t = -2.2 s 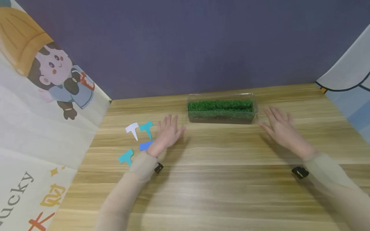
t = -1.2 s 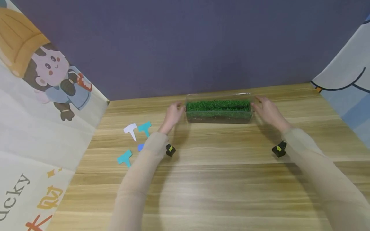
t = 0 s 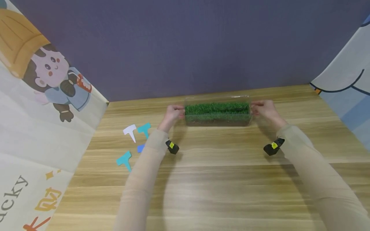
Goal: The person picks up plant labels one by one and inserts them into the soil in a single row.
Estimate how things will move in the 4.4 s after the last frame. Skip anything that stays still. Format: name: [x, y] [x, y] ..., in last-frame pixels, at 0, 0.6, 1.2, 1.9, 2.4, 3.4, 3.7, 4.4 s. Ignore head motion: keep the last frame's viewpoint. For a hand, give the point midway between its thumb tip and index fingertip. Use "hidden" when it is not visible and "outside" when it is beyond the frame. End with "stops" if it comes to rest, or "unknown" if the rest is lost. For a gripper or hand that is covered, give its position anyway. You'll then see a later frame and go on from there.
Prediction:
clear planter box with artificial grass: [218, 112] [215, 120] [213, 128] [213, 136] [214, 140] [212, 145] stops
left hand: [186, 109] [183, 118] [177, 129] [176, 137] [175, 142] [170, 146] [159, 139] [149, 128]
right hand: [255, 104] [253, 111] [253, 121] [255, 127] [256, 133] [255, 138] stops

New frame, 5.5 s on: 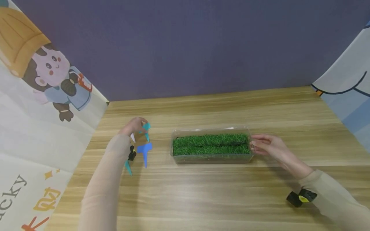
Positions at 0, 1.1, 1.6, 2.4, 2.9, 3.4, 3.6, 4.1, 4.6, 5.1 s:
teal T-shaped plant label: [145, 130] [146, 128] [146, 126] [150, 121] [156, 117] [169, 112] [175, 112] [195, 114] [212, 118] [226, 124]
left hand: [148, 128] [146, 127] [145, 122] [149, 116] [157, 111] [170, 106] [178, 106] [199, 109] [218, 114] [232, 121]

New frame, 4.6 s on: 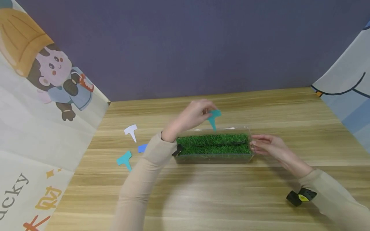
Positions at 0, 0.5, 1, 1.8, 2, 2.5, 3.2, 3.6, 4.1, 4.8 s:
teal T-shaped plant label: [213, 117] [226, 122] [237, 131] [242, 135] [243, 136] [244, 133] [244, 130] [242, 138] stops
left hand: [218, 113] [233, 120] [243, 128] [247, 134] [248, 136] [247, 131] [248, 129] [247, 138] stops
right hand: [255, 141] [256, 140] [256, 140] [256, 140] [256, 140] [258, 136] [258, 131] [257, 140] stops

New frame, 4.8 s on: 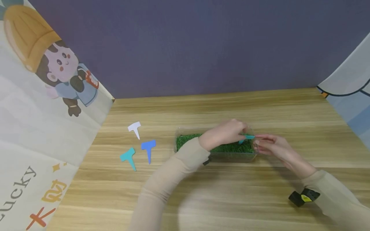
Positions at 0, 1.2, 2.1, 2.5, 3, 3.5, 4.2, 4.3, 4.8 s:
left hand: [249, 138] [211, 133] [186, 131] [176, 132] [165, 135] [158, 140] [151, 145] stops

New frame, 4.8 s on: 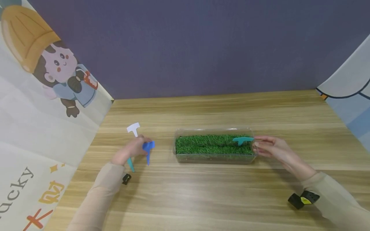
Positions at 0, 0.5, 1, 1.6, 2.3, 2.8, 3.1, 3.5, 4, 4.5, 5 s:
blue T-shaped plant label: [149, 148] [149, 147] [149, 147] [149, 146] [149, 145] [152, 143] [155, 141] [158, 136] [163, 131] [169, 127] [182, 125]
left hand: [150, 149] [150, 149] [150, 148] [150, 147] [150, 142] [154, 141] [158, 139] [161, 135] [165, 130] [171, 125] [185, 123]

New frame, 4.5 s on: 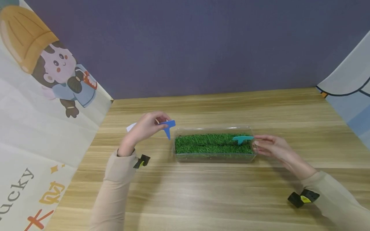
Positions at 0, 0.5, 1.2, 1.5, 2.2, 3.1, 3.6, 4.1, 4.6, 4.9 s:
blue T-shaped plant label: [167, 126] [181, 124] [203, 127] [210, 128] [220, 133] [222, 136] [223, 137] stops
left hand: [170, 124] [184, 122] [208, 126] [215, 127] [224, 132] [227, 135] [228, 137] stops

